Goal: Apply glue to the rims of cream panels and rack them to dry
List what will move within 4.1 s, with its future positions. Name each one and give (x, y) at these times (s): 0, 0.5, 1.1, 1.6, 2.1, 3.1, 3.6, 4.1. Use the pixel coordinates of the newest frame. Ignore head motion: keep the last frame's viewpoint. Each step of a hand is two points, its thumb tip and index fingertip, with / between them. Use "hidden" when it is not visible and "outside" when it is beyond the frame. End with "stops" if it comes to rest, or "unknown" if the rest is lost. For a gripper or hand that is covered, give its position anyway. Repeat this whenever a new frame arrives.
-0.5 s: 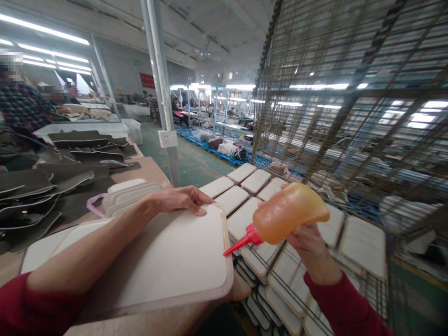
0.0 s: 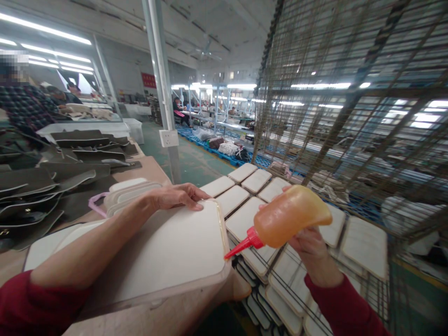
amber glue bottle with red nozzle: (286, 217) (287, 213) (286, 211) (279, 202) (271, 197) (262, 202) (261, 205) (264, 209)
cream rounded rectangular panel: (148, 258) (153, 248) (167, 240) (178, 241) (177, 246) (174, 251) (176, 248) (180, 242)
left hand: (203, 212)/(219, 209) (198, 202)/(213, 198) (195, 193)/(205, 184) (193, 194)/(199, 185) (189, 195)/(195, 187) (189, 193)/(195, 187) (191, 189)/(195, 183) (190, 184)/(195, 179)
right hand: (297, 229)/(289, 191) (292, 223)/(290, 191) (283, 217)/(299, 198) (277, 208)/(291, 192) (271, 202)/(280, 190) (263, 207)/(271, 195) (262, 211)/(269, 200) (265, 217)/(271, 198)

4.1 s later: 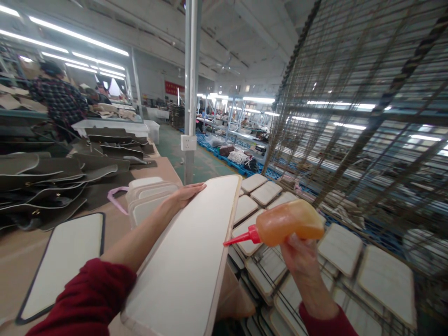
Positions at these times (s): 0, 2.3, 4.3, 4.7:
amber glue bottle with red nozzle: (286, 223) (313, 250) (286, 255) (281, 248)
cream rounded rectangular panel: (193, 245) (207, 220) (229, 200) (237, 223)
left hand: (208, 188)/(212, 184) (203, 179)/(208, 178) (210, 195)/(210, 189) (208, 225)/(207, 213)
right hand: (287, 231)/(293, 213) (317, 258)/(321, 236) (299, 259)/(288, 250) (294, 251)/(283, 244)

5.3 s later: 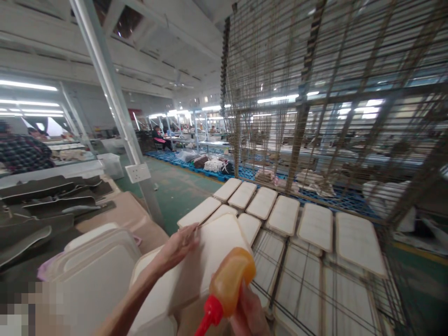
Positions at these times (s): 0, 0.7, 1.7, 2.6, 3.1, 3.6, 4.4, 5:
amber glue bottle with red nozzle: (230, 283) (275, 230) (265, 228) (267, 242) (268, 245) (271, 247) (267, 244) (259, 245)
cream rounded rectangular panel: (188, 271) (158, 289) (129, 304) (122, 305) (121, 304) (130, 300) (154, 292) (156, 294)
left hand: (196, 240)/(199, 228) (171, 249)/(186, 231) (155, 260)/(183, 244) (151, 258)/(180, 243) (146, 259)/(175, 243) (146, 254)/(173, 236) (158, 256)/(174, 236) (157, 255)/(172, 233)
right hand: (242, 280)/(231, 276) (279, 234)/(280, 220) (268, 237)/(271, 206) (268, 254)/(267, 215) (269, 256)/(271, 217) (270, 255)/(284, 229) (264, 250)/(276, 232) (257, 250)/(270, 231)

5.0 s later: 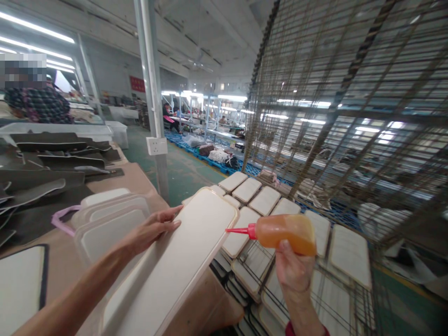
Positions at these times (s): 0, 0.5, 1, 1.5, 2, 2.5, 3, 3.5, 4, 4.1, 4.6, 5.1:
amber glue bottle with red nozzle: (283, 233) (276, 233) (271, 234) (267, 237) (268, 240) (267, 244) (267, 246) (270, 247) (271, 221) (272, 214) (262, 197) (242, 250)
cream rounded rectangular panel: (178, 257) (181, 257) (179, 259) (181, 256) (187, 245) (192, 235) (195, 226) (196, 219) (196, 213) (197, 216) (198, 246) (198, 241)
left hand: (183, 223)/(192, 208) (185, 222)/(192, 206) (185, 219)/(191, 205) (188, 213)/(193, 201) (193, 204)/(198, 194) (197, 199)/(200, 192) (198, 195)/(199, 189) (194, 191)/(193, 185) (192, 188)/(188, 181) (193, 189)/(188, 181) (204, 206)/(202, 194) (201, 214)/(205, 201)
right hand: (282, 237)/(294, 223) (275, 238)/(286, 224) (269, 239)/(279, 224) (267, 243)/(275, 225) (267, 246)/(274, 226) (267, 250)/(270, 234) (266, 254)/(272, 232) (269, 255)/(274, 235) (279, 217)/(273, 209) (277, 209)/(274, 203) (261, 197)/(274, 188) (241, 253)/(257, 233)

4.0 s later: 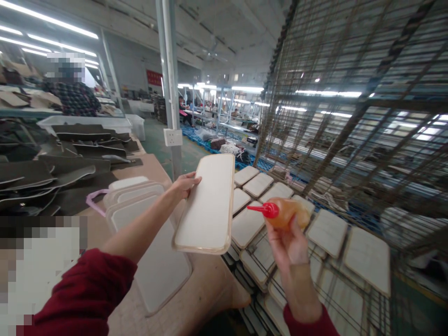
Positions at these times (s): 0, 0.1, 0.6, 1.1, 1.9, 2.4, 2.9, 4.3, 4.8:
amber glue bottle with red nozzle: (285, 214) (287, 207) (276, 190) (253, 240) (263, 202) (253, 207) (262, 217) hidden hidden
cream rounded rectangular panel: (209, 203) (210, 205) (212, 232) (214, 226) (206, 233) (198, 230) (203, 232) hidden (274, 245)
left hand: (206, 178)/(202, 172) (207, 179)/(202, 172) (218, 196)/(215, 185) (215, 202)/(218, 191) (208, 206)/(212, 194) (203, 205)/(209, 195) (208, 207)/(214, 198) unknown
right hand: (295, 210)/(288, 202) (293, 202)/(289, 197) (276, 190)/(289, 182) (252, 242)/(269, 225) (260, 207)/(275, 198) (248, 212)/(265, 202) (262, 218)/(282, 210) unknown

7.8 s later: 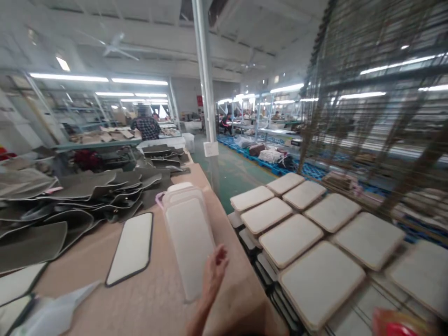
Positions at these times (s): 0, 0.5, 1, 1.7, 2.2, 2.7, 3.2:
cream rounded rectangular panel: (191, 245) (195, 244) (195, 247) (224, 293) (226, 326) (222, 317) (215, 295)
left hand: (230, 258)/(227, 247) (177, 216)/(172, 206) (186, 227)/(182, 221) (280, 319)/(315, 316) outside outside (263, 332)/(301, 329)

